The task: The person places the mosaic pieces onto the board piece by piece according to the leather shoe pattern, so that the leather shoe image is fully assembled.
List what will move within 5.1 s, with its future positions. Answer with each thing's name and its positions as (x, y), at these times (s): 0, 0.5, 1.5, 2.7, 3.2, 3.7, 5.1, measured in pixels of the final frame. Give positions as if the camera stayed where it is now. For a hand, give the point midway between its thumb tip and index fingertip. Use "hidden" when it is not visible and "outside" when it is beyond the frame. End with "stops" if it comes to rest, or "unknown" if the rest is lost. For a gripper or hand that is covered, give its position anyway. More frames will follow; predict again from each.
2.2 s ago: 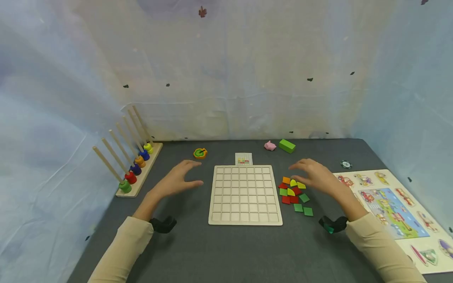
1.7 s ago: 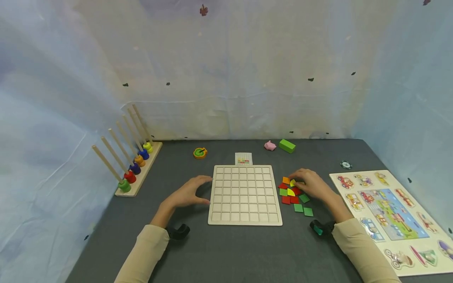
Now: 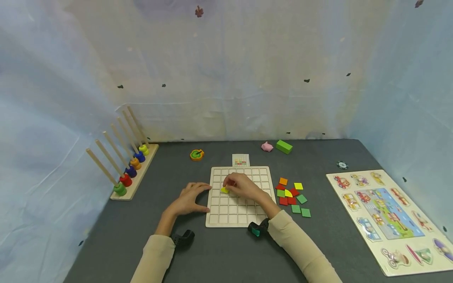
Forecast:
yellow quarter-circle tile: (288, 193) (288, 193) hidden (253, 191) (241, 192) stops
orange square tile: (283, 182) (283, 182) (283, 182) (283, 182) (283, 182) (283, 182) (271, 179)
right hand: (221, 188) (220, 193) (276, 189) (250, 188) (237, 190) (239, 192) (269, 179)

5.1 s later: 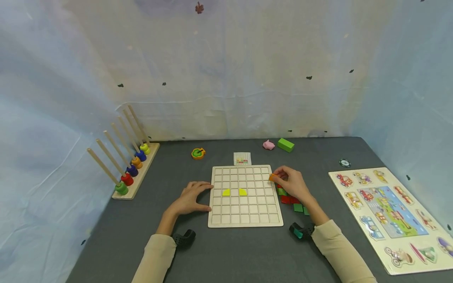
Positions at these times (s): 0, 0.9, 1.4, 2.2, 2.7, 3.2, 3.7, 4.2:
orange square tile: (273, 178) (225, 200) stops
yellow square tile: (301, 184) (301, 184) (301, 184) (301, 184) (300, 184) (273, 182) (240, 194) (234, 200)
right hand: (271, 177) (222, 199) (222, 202) (283, 183) (298, 184) (269, 184) (236, 197) (233, 204)

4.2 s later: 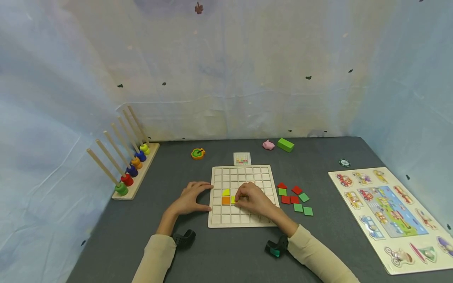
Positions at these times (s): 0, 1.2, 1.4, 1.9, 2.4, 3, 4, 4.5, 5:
green square tile: (304, 197) (304, 197) (304, 197) (304, 197) (303, 197) (306, 196) (240, 201) (225, 209) (225, 209)
right hand: (233, 204) (253, 190) (267, 188) (288, 190) (300, 196) (301, 196) (236, 202) (223, 214) (224, 213)

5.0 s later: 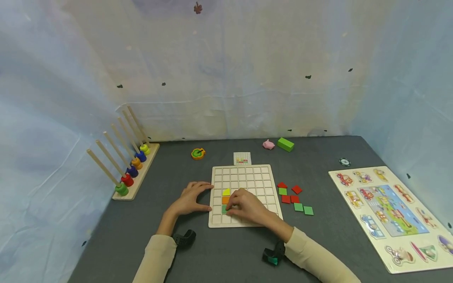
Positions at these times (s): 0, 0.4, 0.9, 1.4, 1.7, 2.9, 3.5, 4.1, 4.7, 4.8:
red square tile: (297, 189) (297, 189) (297, 189) (297, 189) (282, 188) (235, 209) stops
right hand: (224, 213) (249, 194) (285, 185) (294, 190) (278, 190) (234, 213) (241, 206) (285, 195) (289, 200) (289, 200)

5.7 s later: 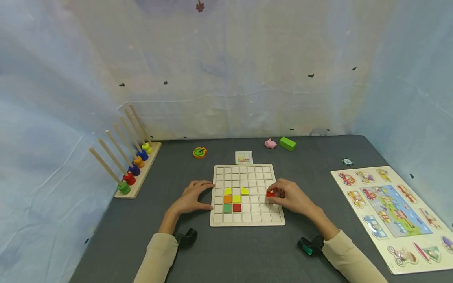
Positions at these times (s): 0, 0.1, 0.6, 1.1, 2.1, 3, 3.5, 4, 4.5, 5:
red square tile: (270, 194) (263, 196) (247, 206) stops
light green square tile: (284, 190) (284, 190) (284, 190) (284, 190) (284, 190) (287, 190) (274, 191) (257, 208) stops
right hand: (265, 197) (258, 199) (241, 209) (241, 210) (289, 193) (282, 189) (270, 192) (253, 209) (253, 209) (275, 199)

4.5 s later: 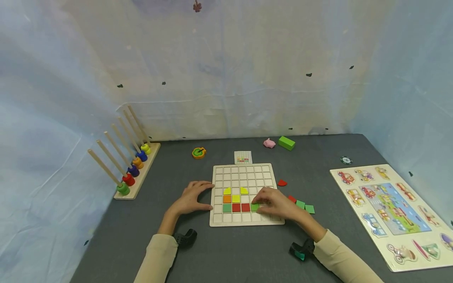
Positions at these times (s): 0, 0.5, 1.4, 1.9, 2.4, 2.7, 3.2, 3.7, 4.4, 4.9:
green square tile: (301, 204) (301, 203) (302, 202) (278, 200) (265, 205) stops
green square tile: (309, 209) (309, 209) (309, 209) (309, 209) (309, 209) (309, 209) (309, 208) (309, 207) (300, 203) (260, 195)
right hand: (252, 209) (274, 199) (299, 204) (277, 203) (263, 208) (262, 208) (269, 204) (299, 205) (294, 205) (255, 197)

